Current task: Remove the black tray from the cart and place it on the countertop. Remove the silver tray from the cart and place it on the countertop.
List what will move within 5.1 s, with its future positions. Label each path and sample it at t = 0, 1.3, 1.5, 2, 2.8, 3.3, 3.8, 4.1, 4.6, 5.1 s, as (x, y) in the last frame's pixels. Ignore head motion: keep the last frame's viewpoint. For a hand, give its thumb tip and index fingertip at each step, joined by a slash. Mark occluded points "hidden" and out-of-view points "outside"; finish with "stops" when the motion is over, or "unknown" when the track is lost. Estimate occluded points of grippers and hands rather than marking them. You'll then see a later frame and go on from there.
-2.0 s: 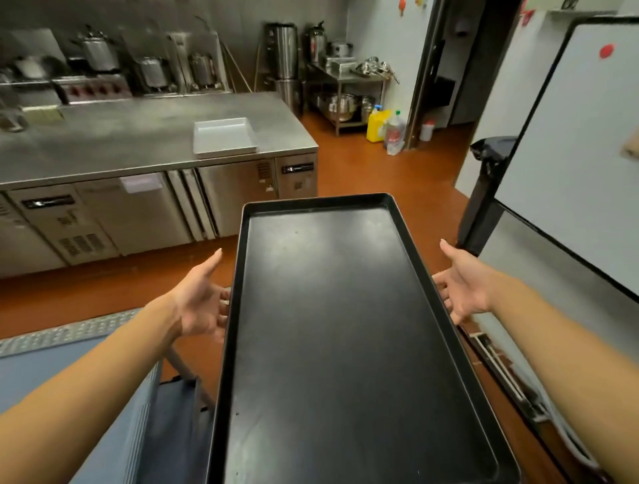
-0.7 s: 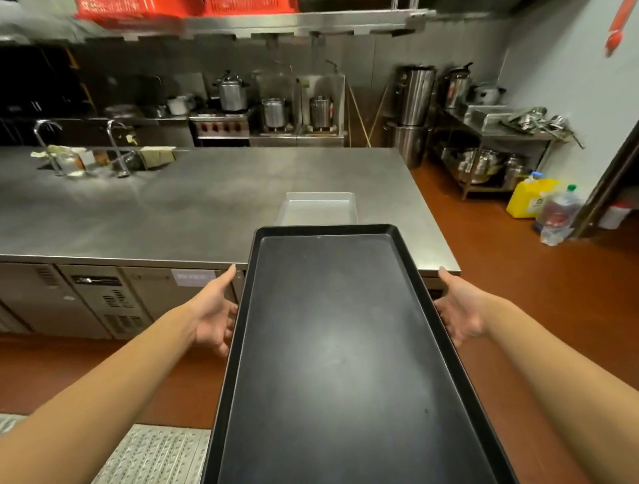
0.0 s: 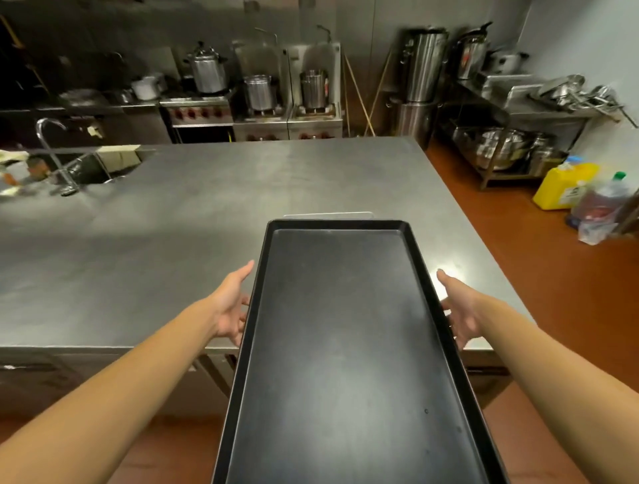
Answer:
black baking tray: (347, 341) (328, 257) (329, 258) (327, 255) (327, 257) (328, 259) (327, 264) (327, 264) (327, 264) hidden
left hand: (256, 263)/(269, 303) (269, 262)/(272, 262) (268, 263)/(272, 263) (266, 261)/(272, 260) (267, 264)/(272, 264) (276, 254)/(267, 254) (274, 218)/(267, 230) (234, 219)/(232, 235) outside unknown
right hand: (434, 271)/(433, 310) (394, 258)/(390, 251) (393, 259)/(388, 251) (388, 258)/(385, 253) (390, 257)/(386, 252) (381, 252)/(392, 250) (353, 200)/(352, 218) (311, 196)/(308, 212) (118, 288)/(121, 308) unknown

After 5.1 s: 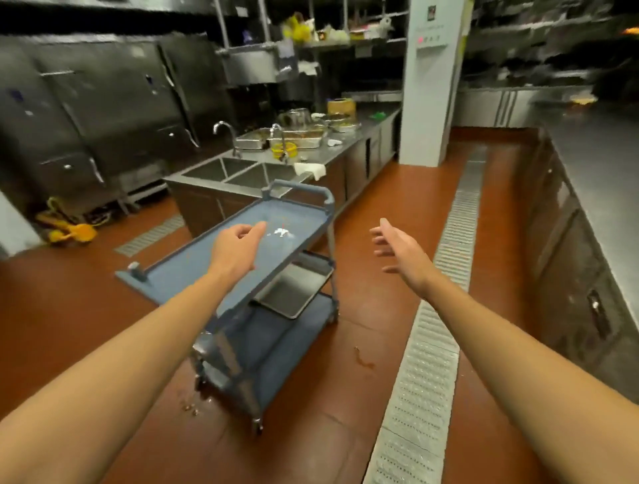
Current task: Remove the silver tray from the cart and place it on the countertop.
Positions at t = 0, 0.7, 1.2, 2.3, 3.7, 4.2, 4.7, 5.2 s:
left hand: (263, 223)/(263, 235) outside outside outside (50, 125)/(57, 129) (125, 125)/(132, 130) (144, 144)/(150, 150) (150, 139)/(157, 145)
right hand: (381, 218)/(367, 232) outside outside outside (77, 133)/(81, 139) (126, 133)/(138, 140) (125, 157)/(137, 166) (118, 150)/(133, 160)

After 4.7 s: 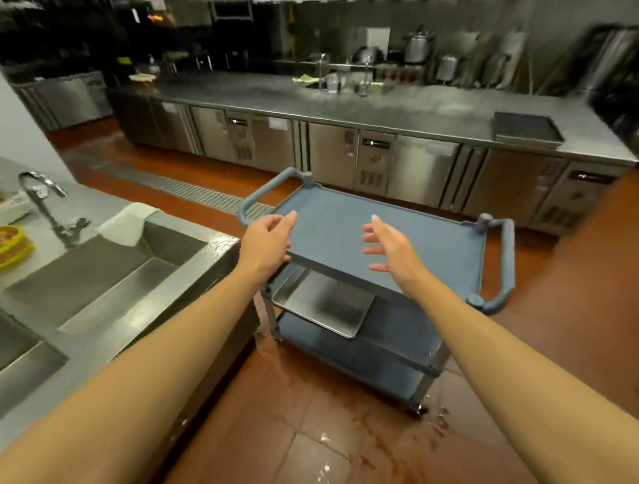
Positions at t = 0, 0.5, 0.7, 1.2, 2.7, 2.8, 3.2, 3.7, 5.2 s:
silver baking tray: (326, 297) (326, 297) (326, 297) (326, 297) (326, 297) (344, 301) (345, 291) stops
left hand: (290, 210)/(291, 217) (340, 161)/(339, 169) (328, 157)/(330, 165) (289, 166)/(292, 174) unknown
right hand: (374, 218)/(361, 231) (417, 176)/(406, 187) (394, 173)/(390, 184) (332, 193)/(333, 204) unknown

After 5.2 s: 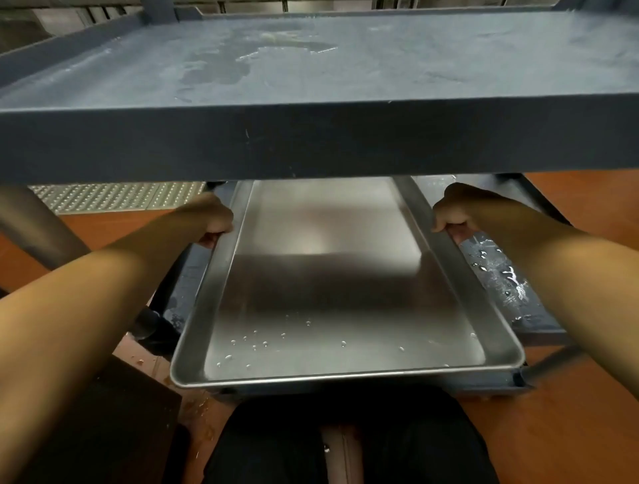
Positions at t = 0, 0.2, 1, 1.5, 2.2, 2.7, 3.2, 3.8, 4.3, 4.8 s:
silver baking tray: (334, 254) (342, 278) outside hidden hidden hidden hidden outside outside outside
left hand: (225, 228)/(220, 232) (214, 237)/(215, 243) (154, 434)/(149, 438) unknown
right hand: (442, 230)/(444, 227) (452, 240)/(451, 244) outside unknown

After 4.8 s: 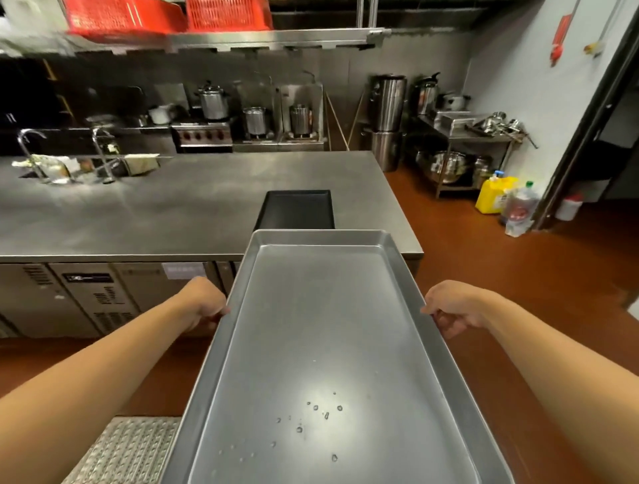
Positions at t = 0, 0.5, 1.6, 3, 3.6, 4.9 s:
silver baking tray: (327, 349) (303, 238) (293, 216) (296, 218) (300, 212) (300, 212)
left hand: (225, 315)/(223, 314) (235, 226)/(236, 220) (255, 203)/(252, 208) (260, 205)/(254, 210) (177, 98)/(167, 100) unknown
right hand: (427, 313)/(423, 314) (365, 216)/(364, 216) (333, 202)/(331, 205) (323, 201)/(334, 202) (236, 102)/(225, 109) unknown

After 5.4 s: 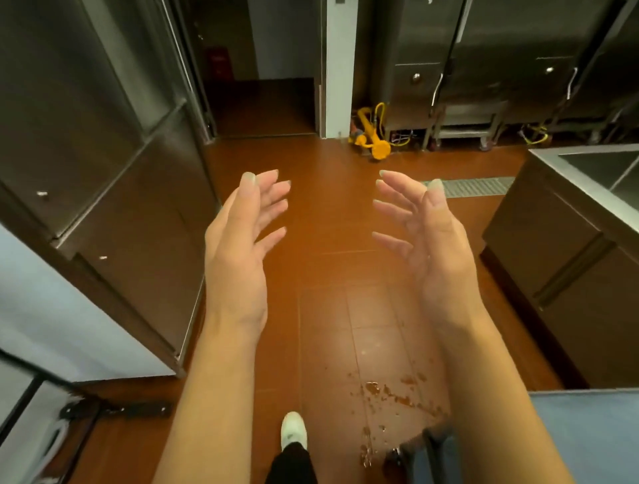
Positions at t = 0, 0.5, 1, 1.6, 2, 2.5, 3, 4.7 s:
silver baking tray: (617, 409) (617, 409) (617, 409) (617, 409) (617, 409) (617, 409) (617, 409) outside
left hand: (244, 184)/(277, 169) (407, 57)/(423, 64) (568, 25)/(586, 34) outside outside outside outside outside
right hand: (429, 192)/(387, 171) (496, 78)/(476, 82) outside/(633, 53) outside outside outside outside outside

